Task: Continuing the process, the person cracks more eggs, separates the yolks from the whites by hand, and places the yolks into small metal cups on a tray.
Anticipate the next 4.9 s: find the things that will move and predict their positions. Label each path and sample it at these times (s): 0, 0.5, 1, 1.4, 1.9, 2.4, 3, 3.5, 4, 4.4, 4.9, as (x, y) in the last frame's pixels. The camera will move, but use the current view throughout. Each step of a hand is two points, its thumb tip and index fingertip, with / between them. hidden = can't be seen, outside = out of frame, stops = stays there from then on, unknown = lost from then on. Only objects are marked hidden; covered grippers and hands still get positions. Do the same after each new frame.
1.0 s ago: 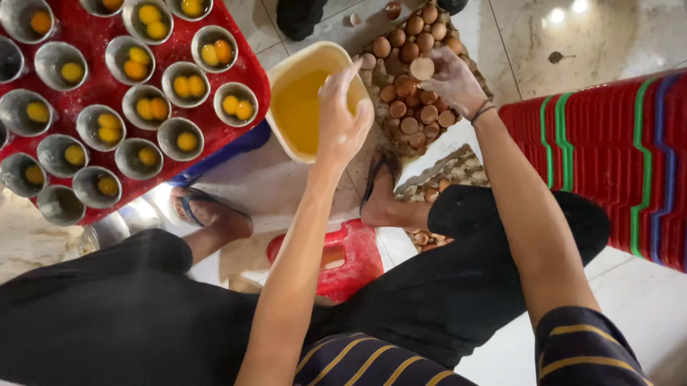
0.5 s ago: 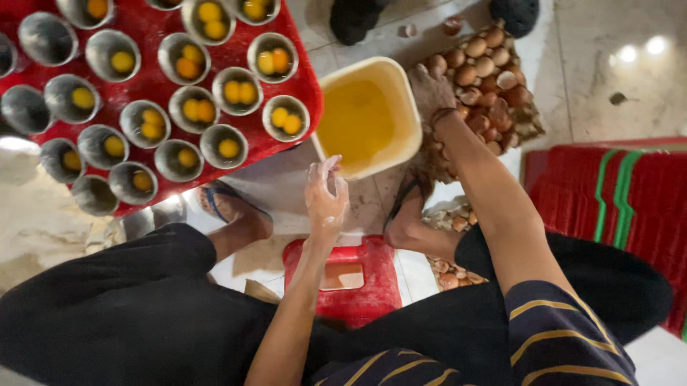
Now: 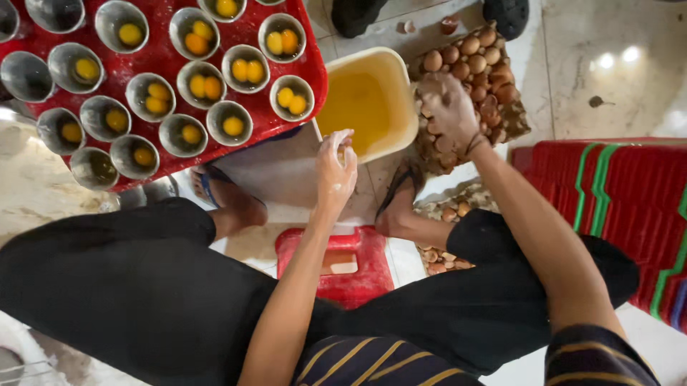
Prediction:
brown egg: (432, 90) (411, 130) (394, 120) (410, 109) (425, 109) (414, 109) (377, 103) (69, 117) (5, 62) (304, 72) (439, 132)
broken-off eggshell piece: hidden hidden hidden hidden (361, 119) (387, 151) (344, 141) (326, 141) (304, 142) (284, 142) (387, 155)
left hand: (347, 149)/(352, 131) (366, 154)/(374, 137) (395, 131)/(399, 105) (397, 117)/(401, 99) (355, 121)/(361, 97) (390, 148)/(393, 113) (346, 144)/(344, 136) (341, 156)/(344, 161) (301, 163)/(299, 158) (292, 139)/(289, 133) (392, 148)/(392, 134)
right hand: (434, 96)/(433, 78) (404, 141)/(406, 120) (400, 125)/(407, 108) (406, 124)/(415, 91) (416, 121)/(423, 90) (410, 115)/(420, 87) (372, 118)/(379, 94) (74, 127)/(63, 118) (17, 78)/outside (296, 80)/(308, 79) (441, 133)/(448, 123)

